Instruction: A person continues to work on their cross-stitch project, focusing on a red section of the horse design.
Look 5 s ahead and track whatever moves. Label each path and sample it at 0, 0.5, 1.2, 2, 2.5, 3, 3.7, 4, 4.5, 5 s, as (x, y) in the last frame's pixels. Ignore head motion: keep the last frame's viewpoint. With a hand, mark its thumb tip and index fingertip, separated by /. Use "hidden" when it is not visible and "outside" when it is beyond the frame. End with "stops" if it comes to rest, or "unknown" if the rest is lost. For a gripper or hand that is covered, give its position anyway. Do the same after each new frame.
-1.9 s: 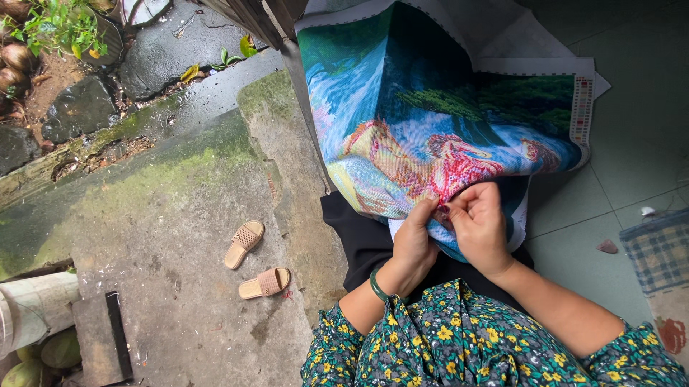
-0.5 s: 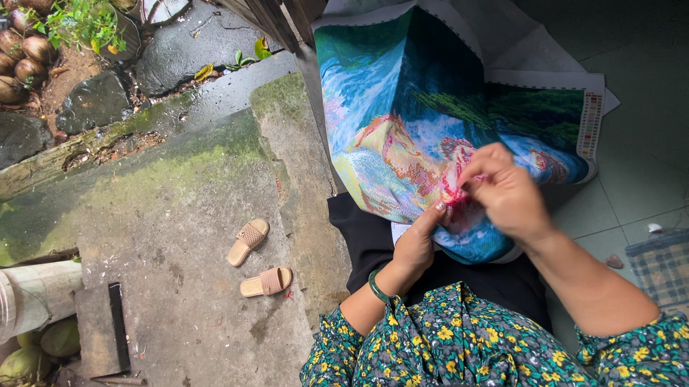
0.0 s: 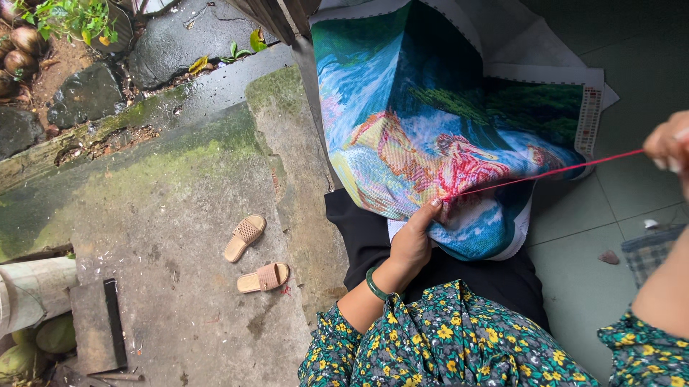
needle with red thread: (547, 174) (469, 207) (453, 210) (454, 208) (451, 208) (451, 208) (457, 197) (477, 197) (542, 184) (460, 217)
left hand: (437, 203)/(448, 190) (439, 203)/(446, 194) (440, 204)/(448, 203) (441, 202)/(448, 202) (441, 195)/(447, 198) (445, 194)/(451, 198) (441, 205)/(448, 204) (447, 205)/(457, 222) (444, 206)/(458, 214) (448, 210)/(456, 215)
right hand: (675, 145)/(672, 171) (489, 220)/(481, 218) (457, 216)/(453, 206) (457, 216)/(456, 209) (454, 211)/(454, 210) (455, 210)/(456, 210) (461, 196)/(474, 174) (493, 177)/(494, 186) (675, 164)/(667, 162) (465, 219)/(461, 213)

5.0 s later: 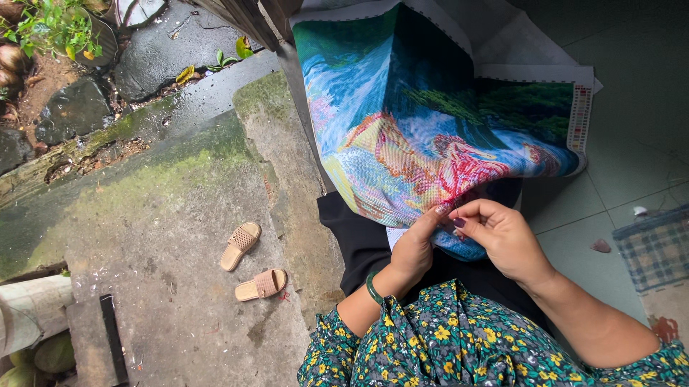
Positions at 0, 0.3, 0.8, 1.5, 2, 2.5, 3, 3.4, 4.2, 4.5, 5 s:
needle with red thread: (450, 216) (449, 215) (449, 215) (449, 213) (448, 207) (444, 209) (448, 205) (450, 197) (469, 198) (456, 202) (496, 191)
left hand: (438, 209)/(447, 214) (440, 210)/(448, 215) (439, 210)/(446, 215) (441, 209)/(447, 216) (436, 198)/(449, 204) (437, 192)/(444, 197) (439, 200)/(444, 210) (445, 206)/(452, 209) (445, 205)/(450, 216) (449, 205)/(453, 217) (439, 204)/(445, 224)
right hand: (456, 218)/(450, 212) (454, 220)/(449, 213) (454, 220)/(449, 213) (455, 219)/(452, 212) (451, 213)/(449, 212) (451, 212)/(448, 214) (451, 205)/(467, 204) (457, 195)/(454, 192) (485, 175)/(486, 184) (461, 199)/(457, 196) (603, 151)/(610, 149)

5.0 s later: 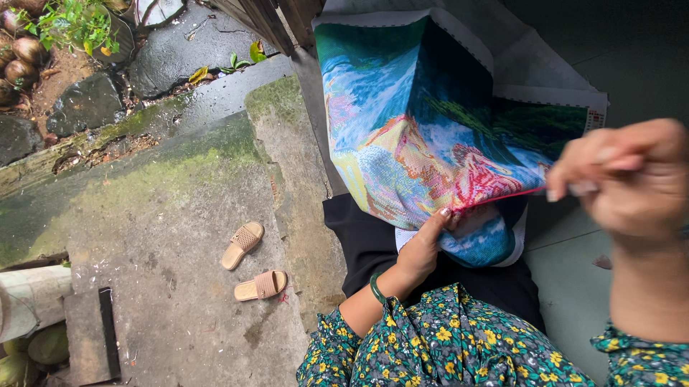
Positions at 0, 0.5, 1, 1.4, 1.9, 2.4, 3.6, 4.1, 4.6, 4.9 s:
colorful cross-stitch canvas: (453, 139) (453, 139) (450, 142) (450, 143) (452, 142) (454, 140) (440, 130) stops
needle with red thread: (504, 197) (549, 168) (459, 209) (458, 209) (459, 209) hidden hidden hidden hidden hidden
left hand: (445, 210)/(450, 230) (441, 212)/(453, 226) (451, 219)/(464, 204) (452, 220)/(465, 206) (454, 220)/(469, 207) (428, 219)/(437, 215) (447, 185)/(451, 176) (449, 197)/(455, 184) (448, 198)/(452, 186) (442, 200)/(449, 188)
right hand: (608, 162)/(616, 160) (601, 147)/(602, 127) (487, 213)/(464, 207) (484, 218)/(465, 208) (479, 214)/(474, 215) (459, 217)/(449, 203) (467, 265)/(464, 265) (483, 284)/(476, 278) (483, 279)/(473, 270) (486, 276)/(475, 263)

